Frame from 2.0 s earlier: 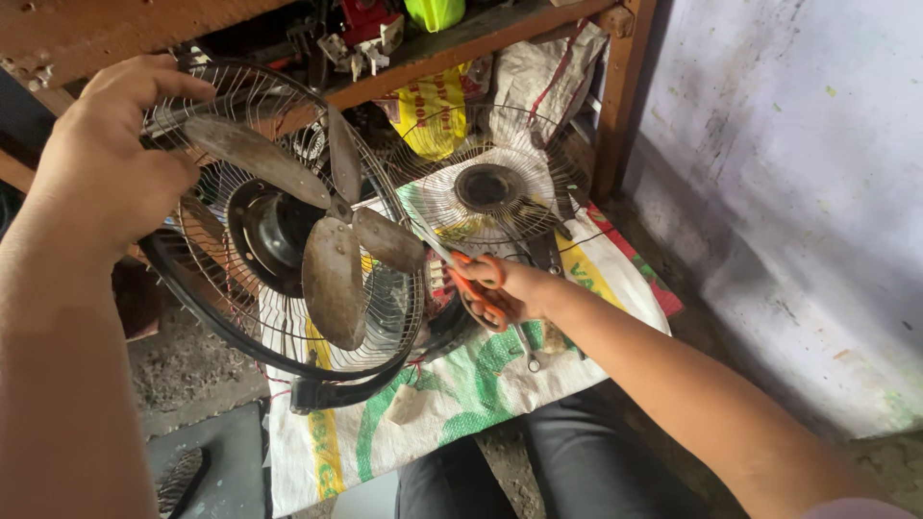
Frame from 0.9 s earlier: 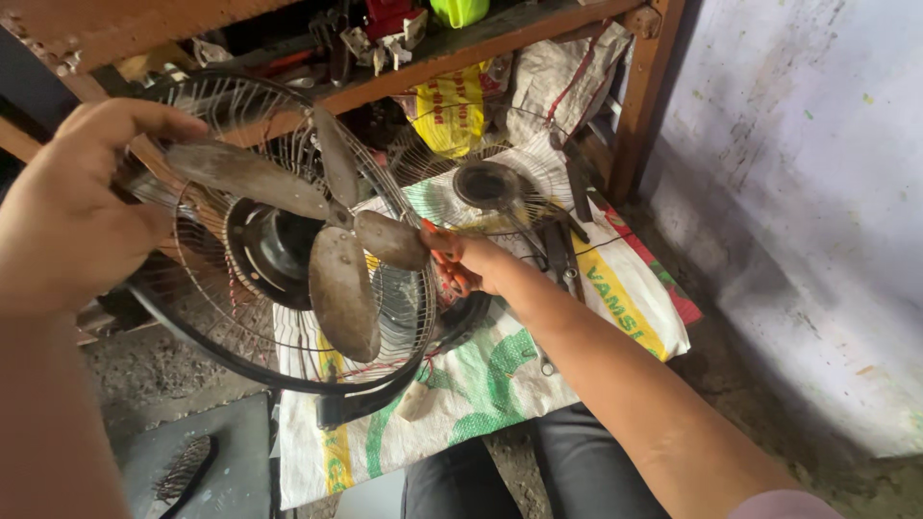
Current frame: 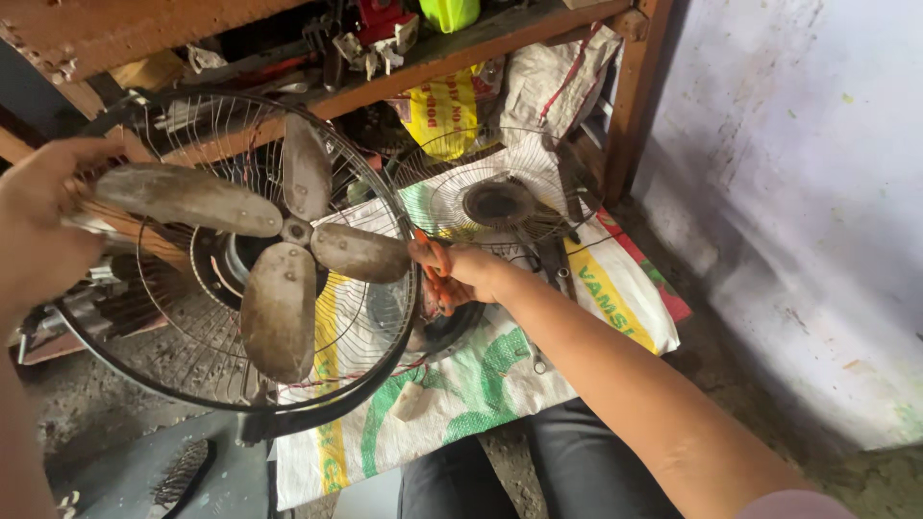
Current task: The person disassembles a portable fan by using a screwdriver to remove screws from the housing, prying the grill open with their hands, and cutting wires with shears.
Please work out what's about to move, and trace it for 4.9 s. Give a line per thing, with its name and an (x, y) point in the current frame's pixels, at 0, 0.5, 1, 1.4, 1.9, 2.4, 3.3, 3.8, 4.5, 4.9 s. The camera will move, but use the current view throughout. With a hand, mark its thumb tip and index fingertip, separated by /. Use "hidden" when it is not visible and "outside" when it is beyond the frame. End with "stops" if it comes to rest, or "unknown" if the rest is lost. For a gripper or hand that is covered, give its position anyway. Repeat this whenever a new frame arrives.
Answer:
black table fan with metal blades: (286, 252) (298, 256) (301, 260) (280, 263) (280, 263) (290, 264) (275, 261) (285, 259) (292, 252) (316, 248)
orange-handled scissors: (430, 264) (439, 274) (446, 277) (427, 256) (425, 258) (435, 274) (426, 253) (429, 259) (431, 262) (440, 267)
left hand: (123, 233)/(116, 144) (132, 228)/(128, 143) (138, 227)/(133, 137) (99, 261)/(96, 191) (92, 266)/(91, 184) (118, 243)/(104, 168) (76, 275)/(116, 189) (96, 254)/(129, 185) (130, 219)/(107, 165) (222, 224)/(223, 134)
right hand: (416, 243)/(435, 279) (412, 273)/(435, 291) (426, 272)/(444, 299) (403, 246)/(428, 272) (408, 242)/(428, 281) (421, 281)/(432, 296) (412, 239)/(429, 273) (416, 239)/(434, 277) (416, 246)/(429, 284) (420, 258)/(438, 286)

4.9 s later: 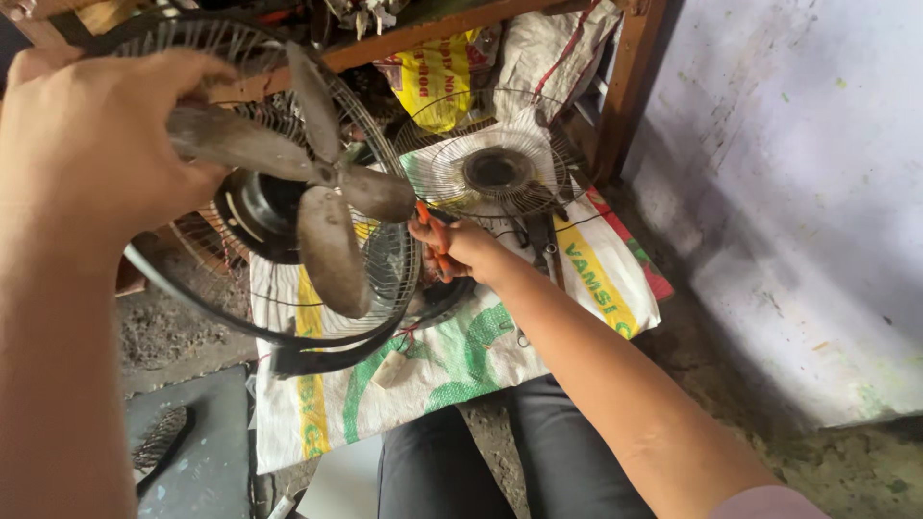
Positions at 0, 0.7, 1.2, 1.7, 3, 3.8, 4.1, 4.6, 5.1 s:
black table fan with metal blades: (306, 206) (316, 203) (318, 199) (314, 198) (292, 223) (288, 224) (282, 224) (271, 218) (287, 218)
left hand: (206, 172)/(208, 73) (282, 155)/(232, 68) (287, 178)/(238, 76) (267, 184)/(217, 94) (114, 182)/(74, 126) (97, 195)/(55, 123) (107, 180)/(74, 137) (105, 181)/(61, 127) (114, 166)/(68, 120)
right hand: (413, 223)/(430, 253) (431, 213)/(435, 244) (443, 203)/(437, 248) (426, 202)/(439, 235) (422, 207)/(431, 247) (419, 208)/(430, 243) (406, 202)/(425, 234) (400, 219)/(426, 243) (416, 207)/(424, 252)

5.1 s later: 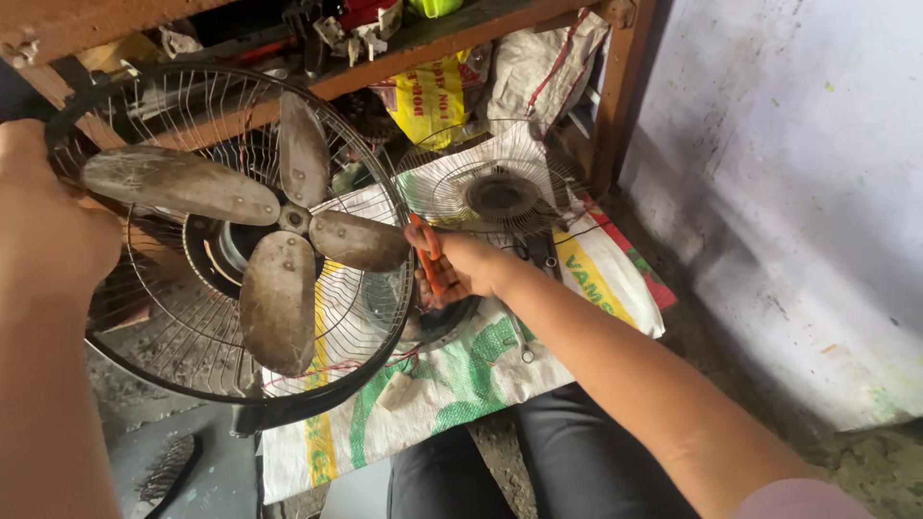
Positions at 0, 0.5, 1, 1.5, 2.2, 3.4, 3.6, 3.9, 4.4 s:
black table fan with metal blades: (283, 245) (300, 227) (311, 226) (323, 231) (323, 245) (317, 228) (317, 228) (320, 227) (289, 235)
round wire fan grille with black center cap: (500, 196) (500, 196) (500, 196) (500, 196) (500, 196) (502, 183) (508, 176) (521, 129) (444, 80)
orange-handled scissors: (425, 249) (512, 221) (601, 173) (558, 201) (561, 211) (593, 208) (649, 215) (611, 209) (591, 208)
left hand: (106, 205)/(60, 163) (127, 158)/(71, 137) (178, 152)/(109, 78) (218, 179)/(129, 62) (222, 204)/(159, 115) (504, 258)/(504, 256) (520, 224)/(510, 224) (476, 181)/(470, 189) (382, 174)/(388, 182)
right hand: (410, 231)/(420, 274) (522, 239)/(525, 240) (590, 209)/(607, 206) (569, 242)/(587, 219) (570, 247)/(589, 222) (583, 233)/(608, 210) (604, 223)/(628, 213) (583, 227)/(608, 211) (573, 231)/(595, 211)

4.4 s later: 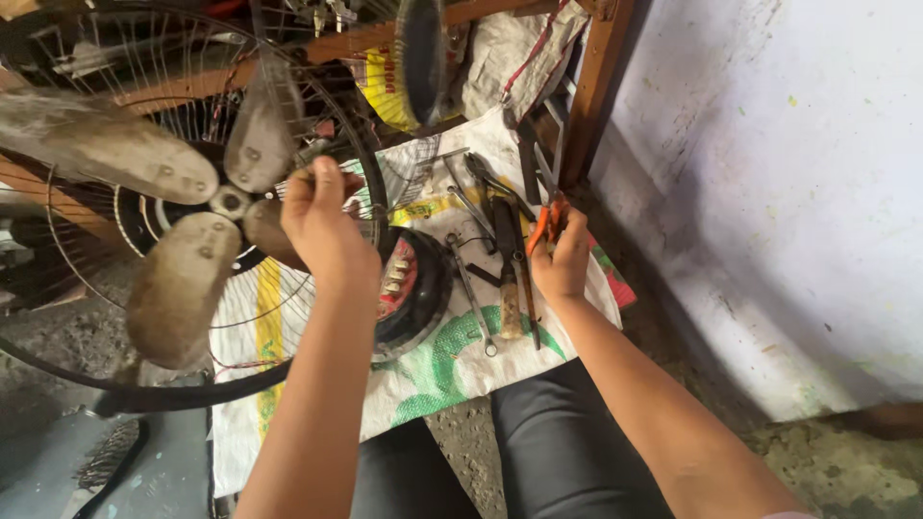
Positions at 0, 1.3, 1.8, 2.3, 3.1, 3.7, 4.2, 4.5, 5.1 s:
black table fan with metal blades: (234, 223) (172, 279) (172, 279) (184, 274) (193, 277) (340, 243) stops
round wire fan grille with black center cap: (401, 65) (347, 114) (343, 118) (337, 134) (371, 161) (493, 126) (382, 110) (234, 131) (290, 167)
orange-handled scissors: (552, 205) (479, 229) stops
left hand: (333, 163)/(340, 171) (243, 149)/(257, 168) (233, 163)/(245, 175) (205, 147)/(214, 160) (232, 199)/(177, 183) (427, 176)/(382, 164) (393, 243)/(370, 146) (298, 237)/(284, 213) (267, 260)/(172, 226)
right hand: (535, 226)/(557, 207) (507, 244)/(509, 219) (354, 116)/outside (373, 106)/(324, 19) (413, 140)/(405, 59) (551, 73)/(505, 5) (396, 19)/outside (154, 84)/(88, 96) (470, 187)/(462, 152)

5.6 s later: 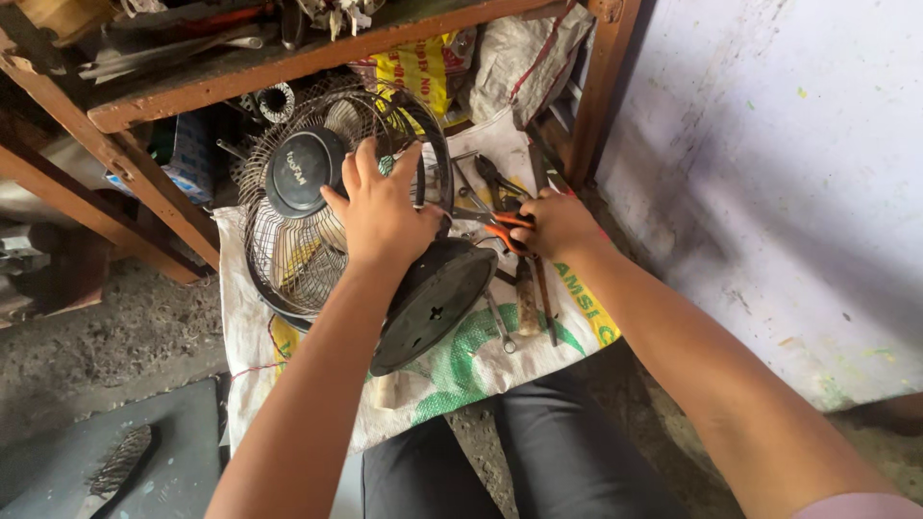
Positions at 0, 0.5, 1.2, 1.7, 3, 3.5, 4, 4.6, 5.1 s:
orange-handled scissors: (495, 222) (504, 228) (519, 207) (527, 260) (470, 215) (469, 214) (472, 217) (479, 221) (491, 226)
left hand: (431, 215)/(414, 148) (423, 205)/(430, 201) (430, 199)/(426, 196) (429, 194)/(422, 185) (433, 201)/(430, 196) (427, 199)/(428, 195) (433, 199)/(427, 194) stops
right hand: (517, 239)/(523, 216) (532, 244)/(537, 232) (551, 241)/(544, 251) (564, 254)/(541, 287) (482, 247)/(478, 235) (485, 247)/(498, 244) (483, 248)/(497, 249) (486, 251)/(505, 250) (508, 248)/(524, 262)

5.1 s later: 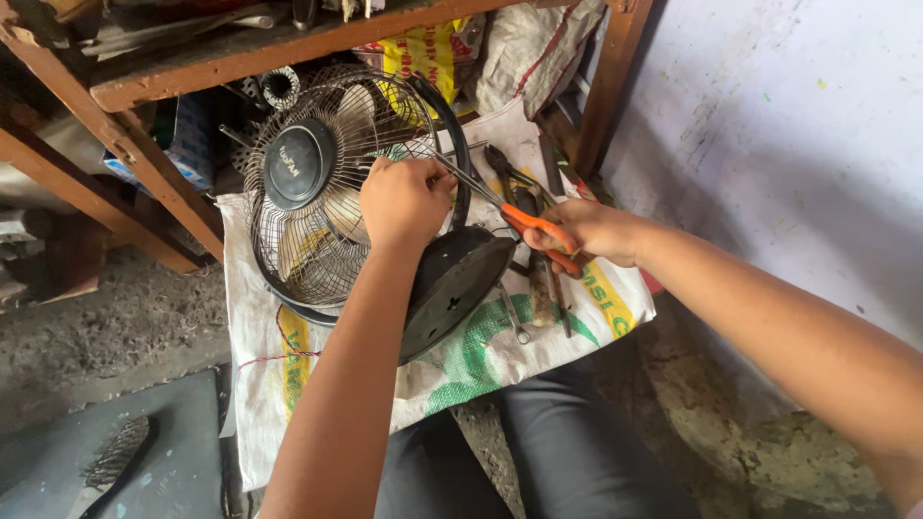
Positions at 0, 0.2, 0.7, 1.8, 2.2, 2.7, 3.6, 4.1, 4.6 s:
orange-handled scissors: (509, 212) (495, 205) (500, 203) (505, 209) (486, 203) (493, 207) (567, 220) (577, 226) (577, 226)
right hand: (525, 236)/(540, 250) (511, 230)/(524, 243) (523, 241)/(528, 239) (534, 247)/(525, 231) (506, 242)/(516, 227) (516, 249)/(520, 232) (578, 218)/(574, 201) (464, 187)/(453, 172) (461, 206)/(464, 197)

